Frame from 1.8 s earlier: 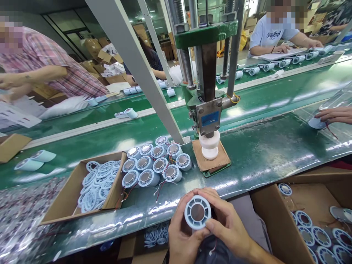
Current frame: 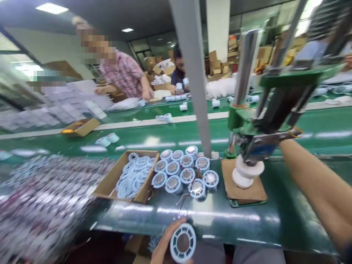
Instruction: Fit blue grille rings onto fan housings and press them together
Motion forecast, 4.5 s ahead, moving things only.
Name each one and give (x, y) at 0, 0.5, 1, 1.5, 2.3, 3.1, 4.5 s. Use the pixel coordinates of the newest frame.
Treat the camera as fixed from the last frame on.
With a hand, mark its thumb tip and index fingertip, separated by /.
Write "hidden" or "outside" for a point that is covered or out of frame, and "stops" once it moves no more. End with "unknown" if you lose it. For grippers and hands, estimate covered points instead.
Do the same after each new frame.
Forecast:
light blue fan housing: hidden outside outside outside outside (212, 259) (214, 223)
light blue fan housing: hidden (196, 225) (160, 202) (157, 200) stops
blue grille ring: hidden outside outside outside outside (217, 259) (215, 219)

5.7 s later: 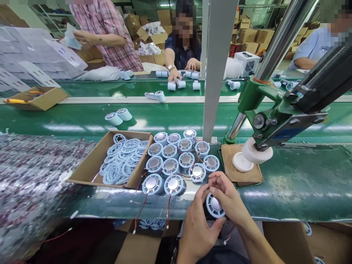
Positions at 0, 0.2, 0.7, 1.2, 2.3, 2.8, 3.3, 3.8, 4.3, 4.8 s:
light blue fan housing: (215, 205) (215, 205) (211, 203) (215, 208) (255, 239) (242, 220) (227, 233) (209, 232) (215, 224) (220, 228)
blue grille ring: (216, 204) (216, 204) (212, 200) (217, 206) (258, 255) (246, 231) (229, 246) (211, 251) (216, 241) (219, 245)
left hand: (217, 217)/(206, 187) (219, 217)/(206, 185) (217, 215)/(199, 177) (221, 216)/(204, 178) (260, 248)/(249, 211) (233, 214)/(229, 196) (213, 223)/(224, 206) (192, 237)/(202, 204) (208, 225)/(209, 204) (234, 245)/(215, 206)
right hand: (211, 188)/(209, 180) (215, 185)/(210, 178) (206, 200)/(198, 187) (223, 188)/(208, 183) (246, 253)/(243, 232) (239, 234)/(232, 212) (220, 242)/(217, 223) (206, 243)/(200, 228) (212, 237)/(207, 218) (221, 240)/(214, 218)

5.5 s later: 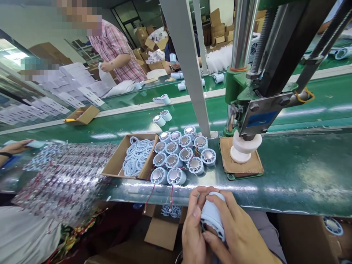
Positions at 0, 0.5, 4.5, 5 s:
light blue fan housing: (213, 214) (212, 209) (246, 150) hidden
light blue fan housing: (159, 120) (159, 120) (175, 134) (183, 138)
blue grille ring: (211, 227) (211, 210) (249, 149) hidden
left hand: (196, 202)/(202, 190) (197, 195)/(205, 184) (174, 137)/(178, 123) (183, 144)/(189, 129)
right hand: (211, 227)/(204, 199) (211, 220)/(202, 192) (238, 149)/(254, 134) unknown

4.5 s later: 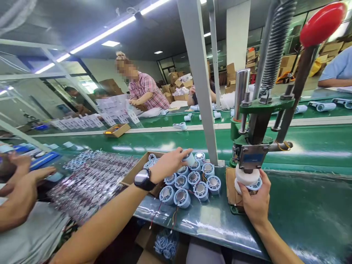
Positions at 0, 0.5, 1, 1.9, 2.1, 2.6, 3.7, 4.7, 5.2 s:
light blue fan housing: (250, 185) hidden hidden (326, 199) stops
light blue fan housing: (201, 191) (201, 191) (201, 191) (201, 191) (201, 191) (201, 191) (199, 192) (236, 228) (223, 227)
light blue fan housing: (188, 158) (193, 163) (179, 166) stops
blue grille ring: (254, 184) hidden hidden (329, 196) stops
blue grille ring: hidden hidden hidden (196, 234) (201, 216) (204, 213) (196, 221) (213, 221) (223, 224)
left hand: (186, 161)/(191, 149) (192, 168)/(199, 156) (149, 173)/(149, 169) (188, 241)/(199, 233) (193, 228)/(204, 218) (201, 225)/(206, 216) (196, 228)/(195, 227) (209, 234)/(211, 202) (230, 237)/(213, 200)

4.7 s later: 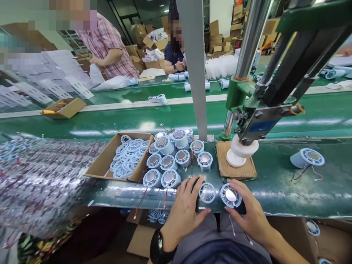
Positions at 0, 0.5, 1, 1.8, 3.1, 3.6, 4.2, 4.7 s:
light blue fan housing: (231, 196) (220, 198) (218, 198) (220, 204) (226, 220) (221, 214) (219, 220) (216, 217)
blue grille ring: (207, 193) (219, 195) (217, 196) (219, 201) (224, 218) (220, 211) (217, 218) (214, 215)
left hand: (203, 204)/(204, 176) (226, 205)/(209, 176) (219, 202)/(215, 184) (223, 211)/(215, 185) (235, 244)/(212, 192) (229, 229)/(208, 189) (211, 195)/(216, 204) (210, 219)/(209, 193)
right hand: (230, 200)/(227, 186) (224, 203)/(224, 184) (224, 200)/(228, 182) (221, 205)/(220, 187) (230, 230)/(253, 194) (226, 217)/(243, 193) (225, 219)/(214, 209) (223, 218)/(213, 202)

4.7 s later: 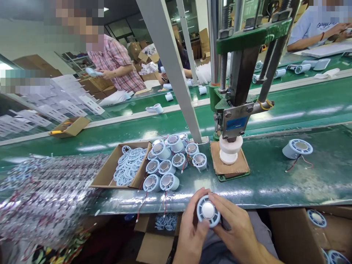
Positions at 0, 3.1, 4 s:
light blue fan housing: (208, 212) (284, 154) (284, 149)
light blue fan housing: (169, 183) (169, 183) (213, 184)
blue grille ring: (208, 210) (287, 149) (287, 147)
left hand: (203, 214)/(204, 192) (133, 171)/(128, 175) (192, 195)/(187, 179)
right hand: (218, 214)/(205, 198) (266, 156)/(259, 148) (216, 192)/(207, 189)

